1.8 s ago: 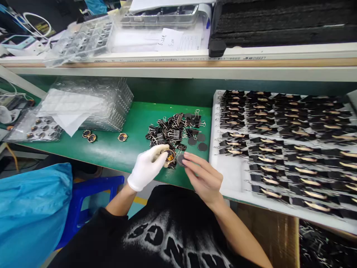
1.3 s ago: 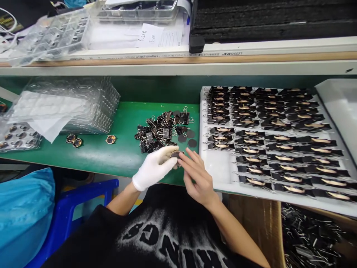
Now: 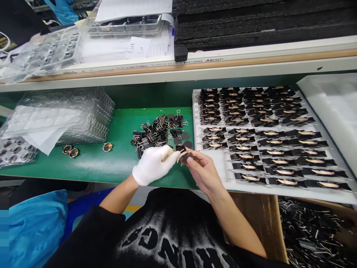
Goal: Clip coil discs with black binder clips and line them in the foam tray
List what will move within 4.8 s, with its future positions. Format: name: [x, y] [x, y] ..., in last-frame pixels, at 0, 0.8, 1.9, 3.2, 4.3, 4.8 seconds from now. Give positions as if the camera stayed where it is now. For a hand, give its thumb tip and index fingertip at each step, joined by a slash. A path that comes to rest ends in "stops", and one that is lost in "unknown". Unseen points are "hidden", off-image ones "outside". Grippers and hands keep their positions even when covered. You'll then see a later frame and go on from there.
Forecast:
rose-gold ring case: [185, 159] [200, 153] [202, 158] [202, 174] [212, 152] [215, 154]
dark round disc: [186, 159] [201, 152] [203, 155] [202, 173] hidden hidden
black binder clip: [180, 149] [186, 157] [201, 164] [214, 174] [221, 152] [224, 154]
black binder clip: hidden hidden [170, 148] [189, 175] [204, 152] [208, 154]
left hand: [175, 152]/[167, 161] [182, 165]/[169, 169] [166, 148]/[162, 151] [177, 177]/[164, 178] [206, 157]/[196, 148] [208, 155]/[199, 149]
right hand: [187, 158]/[184, 153] [202, 152]/[200, 151] [206, 152]/[200, 154] [200, 181]/[200, 179] [226, 176]/[225, 173] [216, 174]/[213, 171]

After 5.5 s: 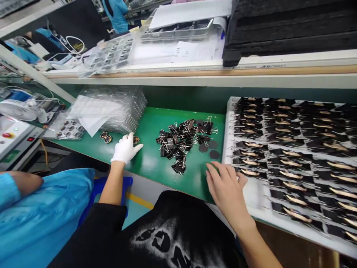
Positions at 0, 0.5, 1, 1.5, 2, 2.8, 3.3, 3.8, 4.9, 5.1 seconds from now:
rose-gold ring case: [136, 140] [144, 141] [195, 161] [208, 177] [225, 172] [223, 171] [216, 161] [219, 169] [235, 162] [234, 161]
dark round disc: [214, 155] [210, 150] [211, 164] [210, 174] [226, 171] [222, 170] [216, 160] [219, 169] [234, 161] [233, 161]
black binder clip: hidden hidden hidden hidden hidden hidden hidden [206, 158] [216, 164] [215, 164]
left hand: [141, 143]/[133, 134] [148, 143]/[139, 129] [195, 164]/[202, 145] [208, 175]/[220, 161] [190, 143]/[185, 140] [186, 139]/[185, 142] [194, 152]/[188, 148] [215, 154]/[211, 156] [209, 170]/[194, 172] [210, 172]/[199, 180]
right hand: [209, 172]/[205, 165] [217, 159]/[210, 156] [215, 159]/[211, 164] [209, 171]/[204, 169] [228, 172]/[223, 168] [221, 170]/[218, 166] [216, 160]/[213, 156] [220, 169]/[214, 165] [240, 160]/[235, 159] [237, 159]/[232, 160]

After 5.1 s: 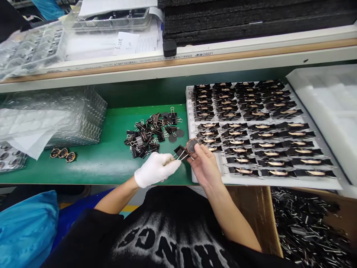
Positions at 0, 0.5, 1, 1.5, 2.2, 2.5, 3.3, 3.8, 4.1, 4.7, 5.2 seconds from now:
rose-gold ring case: [192, 147] [197, 149] [198, 154] [186, 160] [195, 161] [194, 166] [137, 113] [135, 118] [133, 120] [134, 120] [127, 118]
dark round disc: [193, 146] [198, 148] [198, 152] [187, 159] [195, 160] [195, 165] [137, 113] [135, 117] [133, 120] [134, 120] hidden
black binder clip: [181, 153] [193, 156] [197, 162] [194, 165] [206, 162] [206, 168] [140, 109] [138, 113] [137, 116] [136, 116] [129, 116]
black binder clip: hidden hidden hidden [178, 153] [179, 156] [168, 146] hidden hidden hidden hidden hidden
left hand: [178, 162]/[171, 171] [178, 155]/[173, 158] [160, 131]/[157, 136] [171, 151]/[162, 159] [174, 161]/[164, 165] [167, 151]/[156, 148] [117, 99]/[118, 107] [118, 107]/[118, 112] [117, 108]/[118, 113] [118, 108]/[119, 112] [113, 110]/[121, 117]
right hand: [195, 144]/[193, 145] [201, 144]/[198, 146] [199, 151]/[194, 152] [184, 158]/[180, 157] [191, 165]/[190, 162] [189, 173]/[188, 162] [141, 118]/[136, 113] [140, 121]/[134, 116] [137, 123]/[132, 119] [136, 124]/[131, 120] [118, 113]/[128, 122]

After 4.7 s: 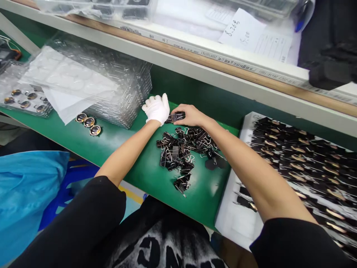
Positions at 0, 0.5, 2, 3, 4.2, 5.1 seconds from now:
rose-gold ring case: [173, 118] [177, 120] [262, 218] [254, 221] hidden hidden
black binder clip: [180, 116] [185, 121] [282, 231] [267, 229] hidden hidden
black binder clip: [168, 119] [170, 117] [247, 209] [241, 212] hidden hidden
rose-gold ring case: [95, 130] [95, 130] [95, 130] [93, 127] [149, 153] [213, 199]
rose-gold ring case: [89, 122] [89, 122] [89, 122] [84, 121] hidden [153, 158]
rose-gold ring case: [81, 118] [81, 118] [81, 118] [76, 120] hidden [143, 156]
dark round disc: [210, 164] [210, 164] [210, 164] [209, 165] [206, 191] [216, 201]
left hand: [163, 96]/[159, 100] [167, 103]/[167, 112] [246, 217]/[237, 198] [94, 121]/[85, 115] [152, 157]/[148, 150] [204, 201]/[204, 183]
right hand: [174, 124]/[170, 116] [174, 111]/[174, 122] [273, 229]/[280, 228] [208, 182]/[207, 168] [209, 196]/[210, 181] [219, 209]/[213, 191]

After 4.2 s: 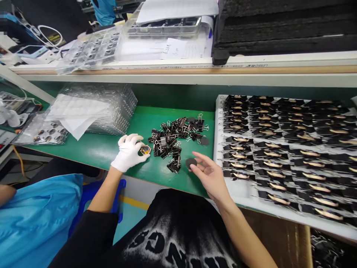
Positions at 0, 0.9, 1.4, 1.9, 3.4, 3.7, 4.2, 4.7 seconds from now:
rose-gold ring case: [145, 150] [197, 166] [201, 166] [183, 177] [183, 170] stops
dark round disc: [191, 163] [197, 165] [202, 164] [184, 175] hidden hidden hidden hidden
black binder clip: hidden hidden [175, 166] [179, 161] [178, 160] [177, 163] [178, 159] [179, 154]
black binder clip: hidden hidden hidden hidden [187, 161] [187, 163] [188, 160] [189, 151]
left hand: [147, 153]/[143, 148] [187, 167]/[185, 155] [173, 171]/[171, 170] [173, 163]/[173, 165] [181, 149]/[181, 155] [181, 152]/[181, 159] [186, 165]/[191, 152] [178, 140]/[182, 140]
right hand: [192, 164]/[192, 154] [196, 167]/[194, 159] [201, 166]/[200, 160] [186, 178]/[180, 177] [189, 172]/[178, 169] [192, 173]/[182, 171] [188, 170]/[181, 170] [183, 171]/[181, 167]

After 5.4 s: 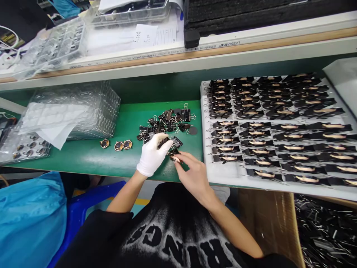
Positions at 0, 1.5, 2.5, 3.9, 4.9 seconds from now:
rose-gold ring case: [175, 159] [185, 156] [195, 169] [205, 158] [197, 169]
dark round disc: hidden [185, 154] [196, 167] [206, 158] [199, 168]
black binder clip: [163, 143] [155, 138] [186, 160] [212, 152] [206, 162]
black binder clip: [176, 143] [186, 141] stops
black binder clip: hidden [176, 157] hidden [175, 158] [188, 164]
left hand: [170, 142]/[167, 137] [160, 138]/[160, 133] [183, 165]/[167, 161] [180, 159]/[166, 161] [185, 173]/[171, 174]
right hand: [177, 161]/[171, 156] [183, 157]/[184, 153] [192, 171]/[190, 166] [207, 158]/[205, 154] [199, 167]/[193, 162]

